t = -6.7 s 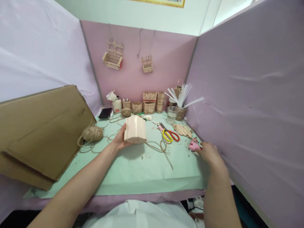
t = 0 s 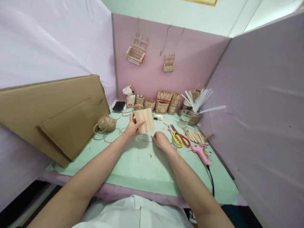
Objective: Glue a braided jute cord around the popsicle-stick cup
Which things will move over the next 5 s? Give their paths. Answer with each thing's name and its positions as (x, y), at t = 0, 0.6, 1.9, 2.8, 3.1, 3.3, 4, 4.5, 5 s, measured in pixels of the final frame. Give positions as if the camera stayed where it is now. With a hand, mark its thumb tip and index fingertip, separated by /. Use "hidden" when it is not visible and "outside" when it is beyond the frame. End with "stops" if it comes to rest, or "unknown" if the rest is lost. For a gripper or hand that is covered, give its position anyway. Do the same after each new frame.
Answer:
popsicle-stick cup: (144, 120) (146, 124) hidden (152, 131) (152, 131) (152, 132) (153, 131) (153, 135) (153, 132)
braided jute cord: (174, 151) (179, 149) (163, 128) (164, 128) (165, 128) (167, 128) (167, 129) (179, 153) (180, 156)
right hand: (153, 137)/(155, 139) (164, 126)/(162, 126) (161, 128)/(160, 130) (160, 128)/(161, 131) (160, 128)/(163, 127) (161, 128)/(165, 127) (162, 128)/(164, 130) (159, 129)/(165, 121) (159, 135)/(163, 120)

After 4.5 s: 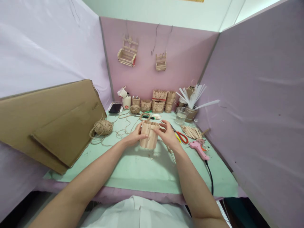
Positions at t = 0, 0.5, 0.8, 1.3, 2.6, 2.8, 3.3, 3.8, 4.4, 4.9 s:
braided jute cord: (169, 150) (170, 152) (171, 155) (171, 155) (169, 154) (169, 154) (171, 156) (171, 156) (171, 156) (170, 153)
left hand: (149, 135)/(148, 122) (148, 138)/(144, 117) (148, 141)/(146, 120) (147, 135)/(144, 117) (147, 136)/(150, 131) (147, 137)/(149, 134) (148, 136)/(149, 135) (151, 137)/(152, 136) (150, 135)/(150, 135) (147, 143)/(144, 116)
right hand: (155, 128)/(160, 120) (154, 134)/(157, 119) (153, 138)/(152, 125) (153, 137)/(149, 126) (153, 137)/(149, 125) (152, 137)/(149, 126) (153, 135)/(149, 125) (154, 136)/(150, 125) (153, 136)/(149, 126) (153, 139)/(152, 123)

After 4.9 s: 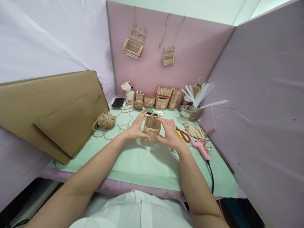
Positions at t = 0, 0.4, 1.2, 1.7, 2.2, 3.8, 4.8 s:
popsicle-stick cup: (152, 129) (152, 129) (152, 131) (153, 133) (153, 135) (155, 130) (155, 130)
braided jute cord: (173, 151) (171, 145) (171, 137) (171, 137) (168, 144) (165, 143) (163, 127)
left hand: (151, 139)/(148, 112) (153, 137)/(148, 115) (151, 133)/(153, 121) (148, 133)/(156, 126) (144, 131)/(156, 131) (157, 133)/(150, 119) (157, 132)/(148, 119)
right hand: (157, 136)/(156, 120) (161, 135)/(163, 130) (164, 125)/(165, 129) (164, 125)/(166, 126) (161, 125)/(159, 119) (160, 127)/(163, 115) (161, 124)/(163, 117)

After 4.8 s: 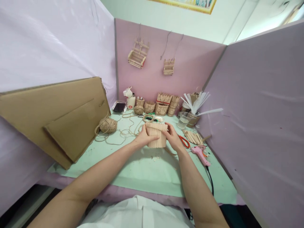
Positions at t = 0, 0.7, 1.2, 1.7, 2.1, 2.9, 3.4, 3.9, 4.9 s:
popsicle-stick cup: (157, 135) (156, 131) (150, 120) (150, 119) (150, 120) (154, 123) stops
braided jute cord: (164, 132) (164, 131) (161, 137) (161, 138) (162, 138) (156, 129) (153, 128) stops
pink hot glue gun: (200, 155) (200, 155) (200, 155) (200, 152) (208, 138) (169, 144) (166, 145) stops
left hand: (159, 137)/(150, 124) (159, 137)/(148, 121) (155, 132)/(139, 112) (154, 131)/(138, 112) (155, 132)/(139, 113) (158, 134)/(142, 115) stops
right hand: (163, 130)/(164, 123) (165, 127)/(166, 123) (179, 136)/(178, 134) (196, 153)/(203, 155) (204, 143)/(200, 141) (165, 149)/(164, 148) (163, 150)/(162, 145) (163, 150)/(162, 148) (163, 150)/(163, 150)

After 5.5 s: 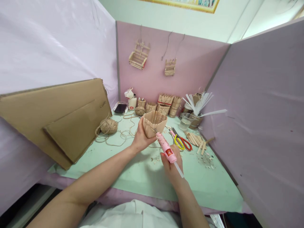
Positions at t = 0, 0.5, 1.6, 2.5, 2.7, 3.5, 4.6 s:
popsicle-stick cup: (154, 124) (152, 124) (153, 124) (156, 126) (156, 126) (156, 130) (159, 134)
braided jute cord: (153, 129) (162, 138) (156, 130) (159, 128) (159, 128) (163, 128) (168, 137)
pink hot glue gun: (166, 148) (178, 144) (211, 169) stops
left hand: (158, 137)/(142, 116) (157, 135)/(141, 116) (158, 136)/(142, 116) (159, 137)/(144, 117) (159, 138)/(145, 117) (158, 138)/(147, 119) (158, 144)/(151, 121)
right hand: (163, 153)/(164, 153) (175, 149)/(176, 151) (157, 130)/(159, 133) (159, 127)/(161, 131) (160, 127)/(161, 131) (163, 126)/(163, 130) (164, 132)/(165, 130)

